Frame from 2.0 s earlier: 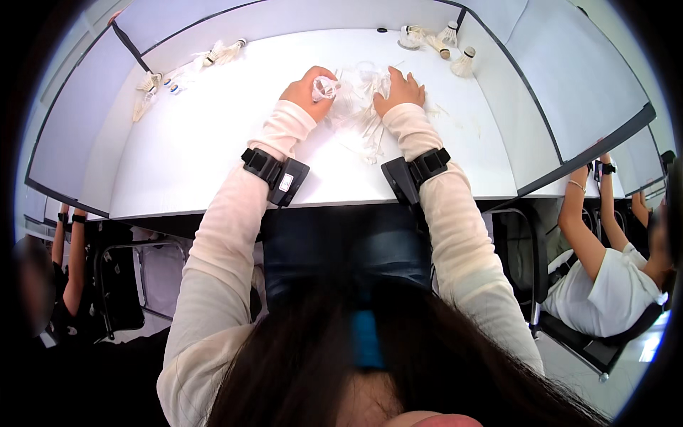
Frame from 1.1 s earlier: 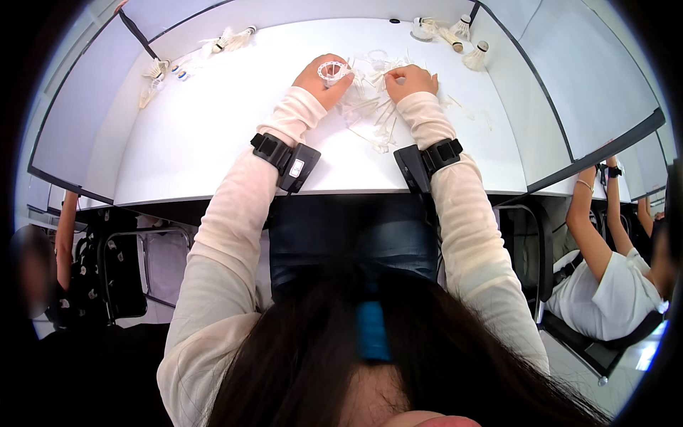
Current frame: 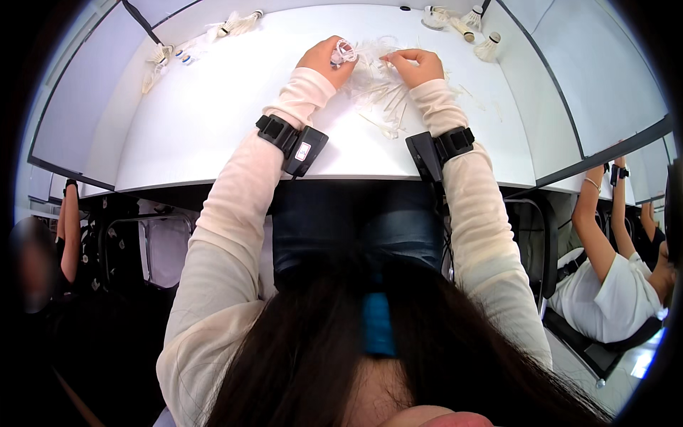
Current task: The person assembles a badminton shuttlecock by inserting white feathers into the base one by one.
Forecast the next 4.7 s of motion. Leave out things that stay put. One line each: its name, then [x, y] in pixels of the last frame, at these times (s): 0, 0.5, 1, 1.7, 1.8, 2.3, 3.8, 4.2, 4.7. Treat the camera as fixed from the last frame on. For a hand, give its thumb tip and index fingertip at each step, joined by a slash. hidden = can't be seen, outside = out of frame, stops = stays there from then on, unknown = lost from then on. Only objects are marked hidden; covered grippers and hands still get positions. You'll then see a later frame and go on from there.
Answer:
left hand: [355, 60]/[342, 51] [358, 60]/[344, 40] [354, 55]/[349, 38] [339, 55]/[339, 34] [339, 56]/[338, 34] [352, 57]/[351, 36] [359, 59]/[357, 42] stops
right hand: [387, 58]/[389, 59] [384, 60]/[381, 61] [385, 59]/[373, 60] [380, 64]/[376, 66] [381, 64]/[380, 65] [375, 68]/[377, 62] [374, 67]/[376, 66] [374, 68]/[375, 62] [371, 71]/[374, 66]

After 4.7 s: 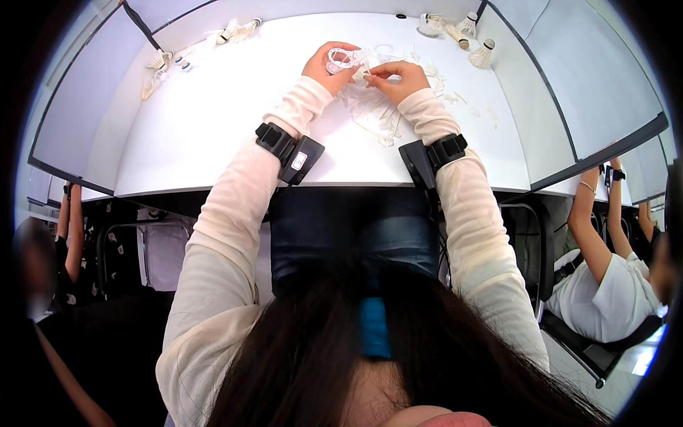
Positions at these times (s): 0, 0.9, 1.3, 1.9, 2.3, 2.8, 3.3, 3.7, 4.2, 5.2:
shuttlecock base with white plastic ring frame: [339, 60] [342, 57] [347, 62] [349, 63] [350, 65] [352, 71] [352, 67] [351, 69] [350, 69] [396, 130]
white feather: [363, 75] [388, 54] [384, 58] [382, 58] [383, 59] [376, 64] [372, 63] [370, 66] [368, 67] [414, 121]
left hand: [359, 68]/[353, 50] [362, 67]/[352, 51] [363, 73]/[352, 57] [366, 75]/[353, 57] [367, 77]/[356, 58] [364, 82]/[359, 60] [364, 81]/[358, 60] [357, 83]/[358, 64] [351, 83]/[352, 65] [410, 145]/[402, 121]
right hand: [368, 80]/[371, 75] [383, 62]/[388, 62] [377, 62]/[382, 66] [374, 62]/[393, 77] [375, 63]/[396, 78] [371, 71]/[381, 77] [373, 64]/[382, 70] [370, 68]/[383, 76] [368, 67]/[375, 74] [419, 122]/[417, 134]

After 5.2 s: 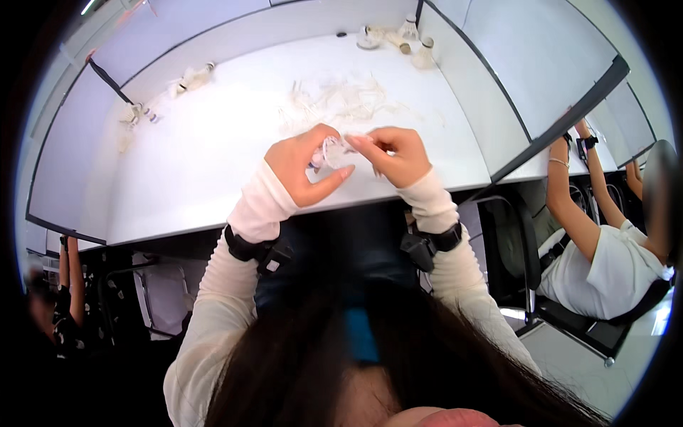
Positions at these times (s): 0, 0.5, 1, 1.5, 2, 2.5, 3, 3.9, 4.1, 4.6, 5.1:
shuttlecock base with white plastic ring frame: [329, 155] [324, 161] [326, 167] [326, 169] [326, 167] [329, 168] [331, 168] [334, 168] [336, 169] [332, 173] [332, 175]
white feather: [347, 142] [345, 154] [350, 157] [348, 155] [346, 153] [352, 154] [349, 157] [354, 153] [357, 157] [353, 161] [352, 163]
left hand: [344, 167]/[334, 145] [341, 172]/[326, 167] [342, 174]/[328, 168] [341, 175]/[328, 170] [342, 172]/[328, 165] [351, 178]/[332, 168] [353, 178]/[331, 168] [353, 181]/[337, 166] [356, 184]/[338, 168] [353, 185]/[335, 169] [349, 186]/[334, 171]
right hand: [350, 142]/[354, 153] [352, 157]/[360, 166] [359, 154]/[366, 165] [356, 153]/[361, 162] [352, 150]/[357, 158] [362, 142]/[360, 157] [355, 148]/[361, 159] [370, 142]/[373, 158] [354, 158]/[366, 166] [350, 163]/[368, 173] [349, 166]/[368, 176]

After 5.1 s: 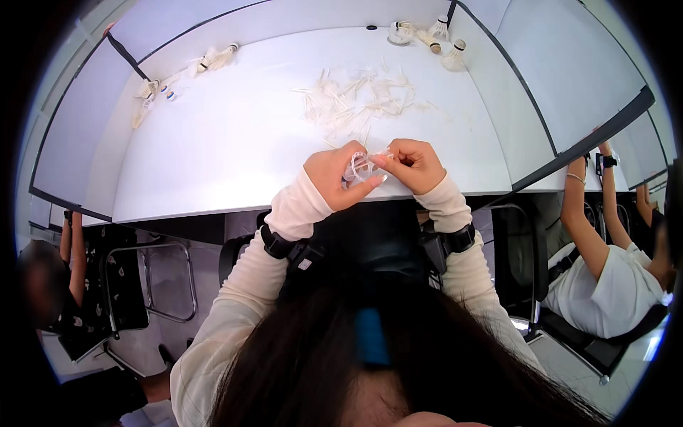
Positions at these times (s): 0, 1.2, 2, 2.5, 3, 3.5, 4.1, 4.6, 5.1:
right hand: [377, 161]/[395, 173] [381, 151]/[388, 162] [391, 136]/[383, 153] [395, 146]/[389, 151] [390, 150]/[391, 154] [390, 149]/[392, 156] [392, 146]/[392, 148] [391, 143]/[392, 154] [393, 143]/[393, 156]

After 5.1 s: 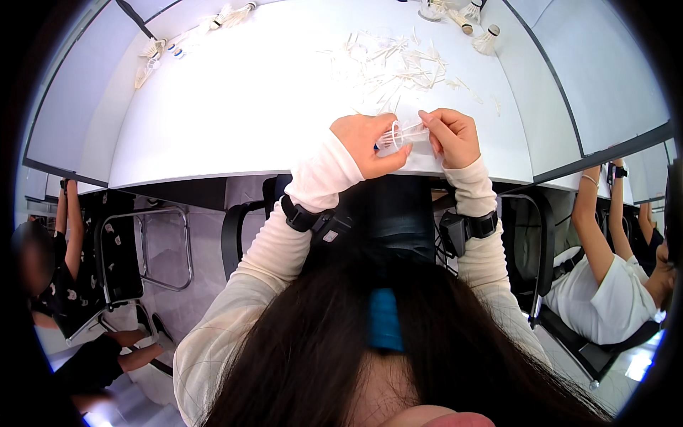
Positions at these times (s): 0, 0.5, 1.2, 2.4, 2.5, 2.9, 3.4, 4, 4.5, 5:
left hand: [406, 149]/[387, 140] [407, 150]/[388, 141] [410, 150]/[393, 132] [416, 149]/[388, 129] [416, 149]/[388, 130] [416, 149]/[387, 130] [413, 148]/[386, 129] [411, 145]/[384, 127] [411, 145]/[384, 130] [411, 149]/[389, 128]
right hand: [423, 117]/[421, 130] [419, 112]/[417, 127] [426, 106]/[417, 114] [442, 101]/[425, 109] [442, 103]/[424, 111] [425, 116]/[417, 114] [419, 119]/[415, 121] [425, 117]/[418, 117] [430, 119]/[432, 111] [416, 130]/[410, 119]

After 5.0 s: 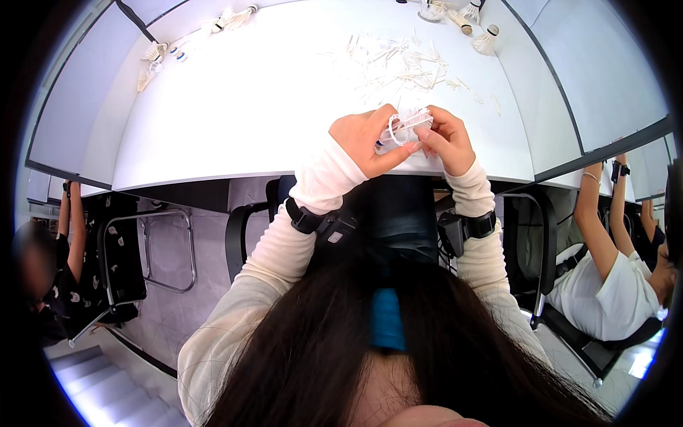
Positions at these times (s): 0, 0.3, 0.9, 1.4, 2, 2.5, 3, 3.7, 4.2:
right hand: [418, 130]/[411, 120] [414, 132]/[410, 130] [416, 127]/[414, 131] [427, 119]/[418, 125] [431, 110]/[420, 119] [438, 103]/[424, 115] [412, 124]/[417, 130] [412, 122]/[415, 126] [419, 116]/[413, 114]

